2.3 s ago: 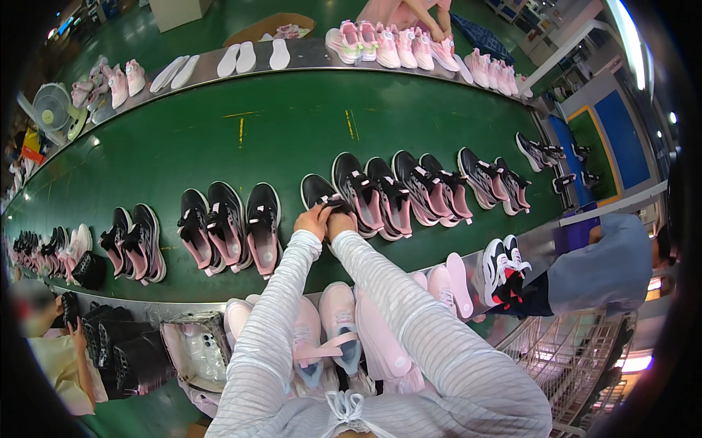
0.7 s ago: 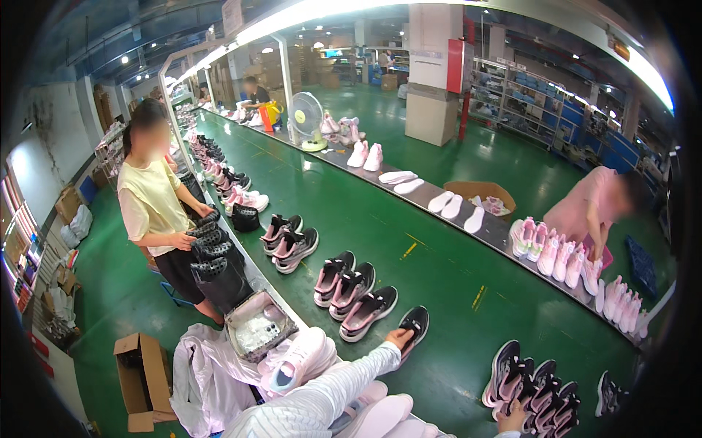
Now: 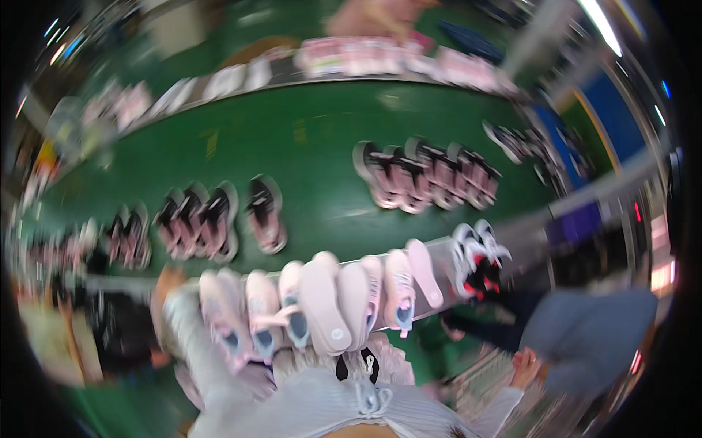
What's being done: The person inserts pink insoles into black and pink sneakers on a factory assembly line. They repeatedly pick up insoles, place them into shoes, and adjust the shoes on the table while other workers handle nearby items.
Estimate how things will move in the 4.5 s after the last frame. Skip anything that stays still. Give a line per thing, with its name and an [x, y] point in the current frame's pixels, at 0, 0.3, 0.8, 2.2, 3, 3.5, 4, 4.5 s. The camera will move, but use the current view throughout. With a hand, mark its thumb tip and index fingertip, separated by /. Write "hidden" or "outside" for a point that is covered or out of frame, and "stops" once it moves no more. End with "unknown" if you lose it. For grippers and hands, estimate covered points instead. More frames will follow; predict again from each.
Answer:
left hand: [239, 250]/[241, 254] [375, 342]/[374, 340] [497, 433]/[494, 431] unknown
right hand: [526, 348]/[522, 346] [497, 415]/[491, 408] outside unknown

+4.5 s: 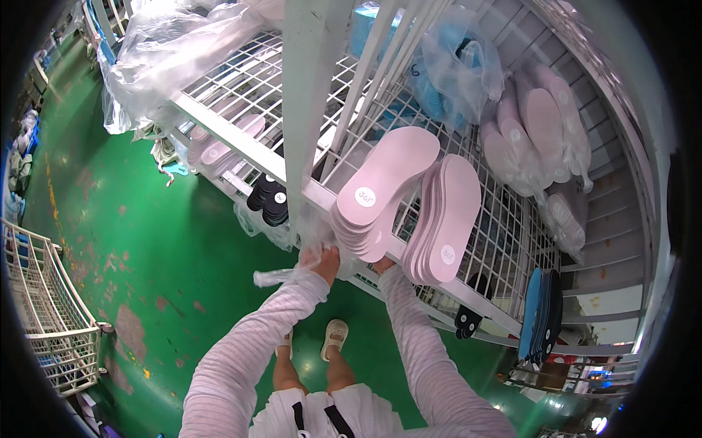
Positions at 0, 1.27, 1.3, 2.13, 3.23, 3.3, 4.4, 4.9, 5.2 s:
stack of pink insoles: hidden hidden hidden hidden [381, 298] [386, 312] hidden hidden hidden
clear plastic bag: [324, 239] [343, 258] [347, 259] [290, 265] [290, 265] [290, 265] hidden hidden hidden
left hand: [334, 264]/[335, 255] [310, 215]/[308, 208] [317, 213]/[315, 208] [332, 196]/[331, 199] [187, 432]/[192, 385] outside/[169, 408] unknown
right hand: [384, 232]/[384, 229] [369, 230]/[373, 230] [373, 232]/[376, 231] [405, 224]/[393, 218] [409, 296]/[384, 293] [388, 304]/[363, 301] unknown

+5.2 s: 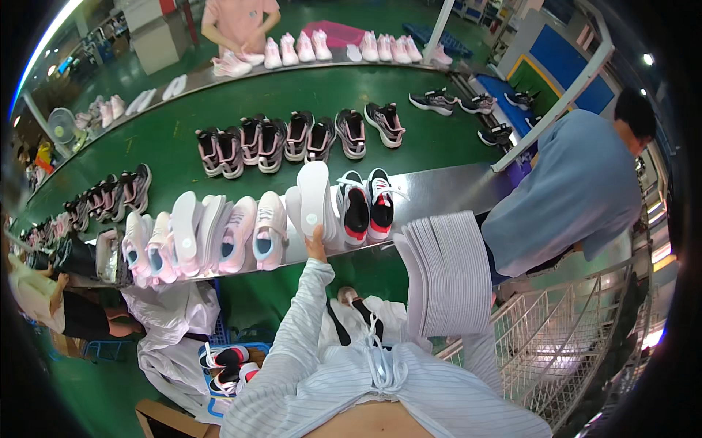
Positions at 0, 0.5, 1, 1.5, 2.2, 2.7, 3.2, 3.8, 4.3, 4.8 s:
stack of pink insoles: [316, 201] [332, 199] [363, 189] stops
stack of pink insoles: [443, 275] [392, 221] [393, 221] [355, 219] [306, 196] [313, 221] [314, 221] [311, 224] [325, 221] [316, 190]
pink insole: [294, 208] [294, 208] [300, 202] [289, 193] [268, 177] [282, 205] [283, 199] [282, 204] [294, 208] [244, 164]
left hand: [320, 230]/[315, 225] [323, 246]/[315, 237] [311, 233]/[298, 234] [326, 229]/[320, 205] [292, 214]/[300, 207] [302, 225]/[314, 225] [302, 222]/[314, 222] [300, 225]/[313, 224] [300, 237]/[311, 239] [268, 209]/[284, 207]
right hand: [476, 285]/[457, 278] [440, 229]/[420, 228] [434, 223]/[417, 227] [406, 193]/[358, 201] [310, 201]/[319, 190] [314, 222]/[326, 215] [328, 227]/[341, 228] [326, 231]/[328, 225] [345, 244]/[343, 245] [282, 223]/[290, 196]

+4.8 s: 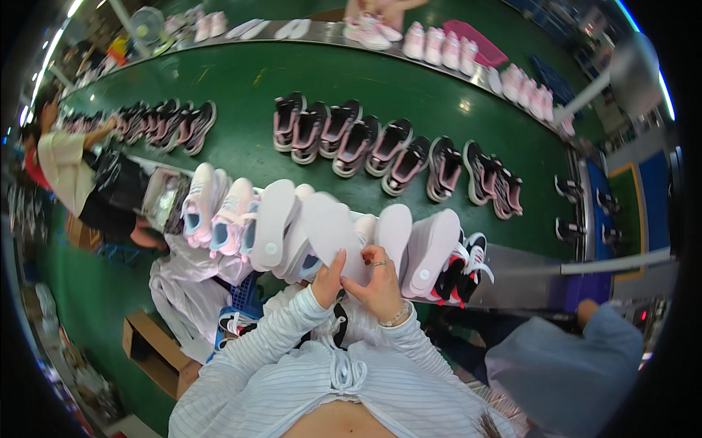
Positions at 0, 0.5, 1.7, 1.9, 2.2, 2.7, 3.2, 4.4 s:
black and pink sneaker: [286, 122] [286, 122] [281, 131] [276, 128] [281, 128] [275, 132] [272, 145] [255, 134]
pink insole: [332, 235] [312, 134] hidden hidden hidden hidden hidden hidden
left hand: [340, 254]/[356, 250] [271, 136]/[269, 131] [275, 142]/[277, 134] [273, 142]/[273, 134] [287, 158]/[288, 160] [262, 159]/[262, 159] [249, 134]/[255, 136] [157, 203]/[153, 206]
right hand: [347, 278]/[368, 253] [310, 171]/[317, 164] [276, 150]/[281, 146] [273, 153]/[279, 153] [269, 168]/[276, 170] [256, 163]/[265, 165] [445, 244]/[470, 247] [460, 276]/[476, 278]

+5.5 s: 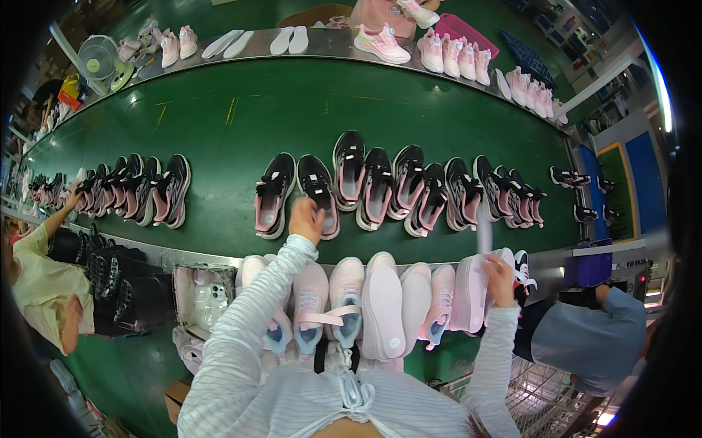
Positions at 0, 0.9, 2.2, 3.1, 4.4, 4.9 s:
black and pink sneaker: [274, 195] [274, 195] [274, 195] [274, 195] [247, 191] [248, 194]
black and pink sneaker: [318, 195] [314, 183] [312, 192] [308, 191] [290, 197] [286, 197]
pink insole: [485, 233] hidden hidden [320, 211] hidden hidden
left hand: [323, 213]/[312, 205] [314, 190]/[306, 188] [305, 224]/[306, 217] [308, 230]/[307, 227] [266, 183]/[271, 184] [200, 289]/[191, 292]
right hand: [483, 267]/[482, 260] [313, 206]/[320, 206] [313, 230]/[315, 231] [311, 230]/[318, 233] [452, 246]/[465, 229] [486, 305]/[504, 280]

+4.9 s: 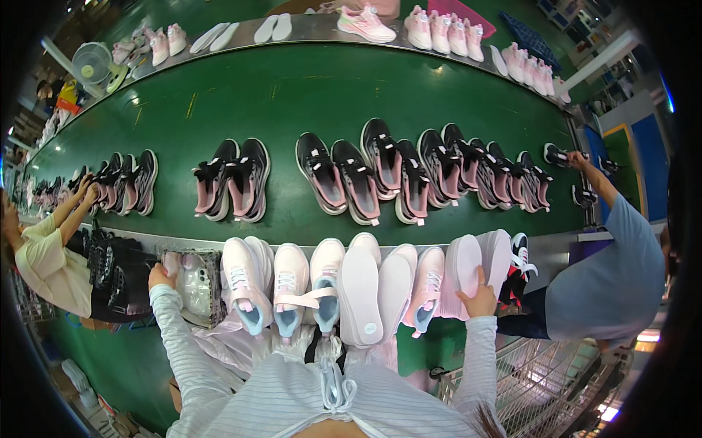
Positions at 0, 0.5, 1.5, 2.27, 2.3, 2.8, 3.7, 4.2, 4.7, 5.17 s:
black and pink sneaker: [320, 173] [316, 169] [308, 174] [304, 165] [306, 165] [301, 177] stops
black and pink sneaker: [355, 182] [355, 182] [355, 182] [355, 182] [355, 182] [355, 182] [355, 182] [336, 168] [339, 166] [341, 181]
pink insole: [469, 264] [347, 192] hidden hidden hidden hidden [304, 188] [304, 188] hidden hidden
pink insole: hidden hidden hidden hidden hidden [509, 254] [405, 223] [383, 212] [363, 203] [347, 195]
left hand: [172, 269]/[164, 272] [326, 171]/[313, 155] [308, 173]/[301, 167] [319, 185]/[317, 181] [318, 186]/[316, 182] [285, 174]/[287, 171] [209, 254]/[201, 253] [340, 183]/[330, 162] [340, 175]/[334, 159] [337, 190]/[331, 177]
right hand: [464, 296]/[486, 269] [362, 207]/[365, 207] [321, 197]/[324, 195] [315, 196]/[314, 198] [316, 198]/[316, 199] [497, 269]/[521, 261] [411, 230]/[410, 229] [349, 190]/[354, 190] [335, 187]/[338, 177] [354, 211]/[356, 207]

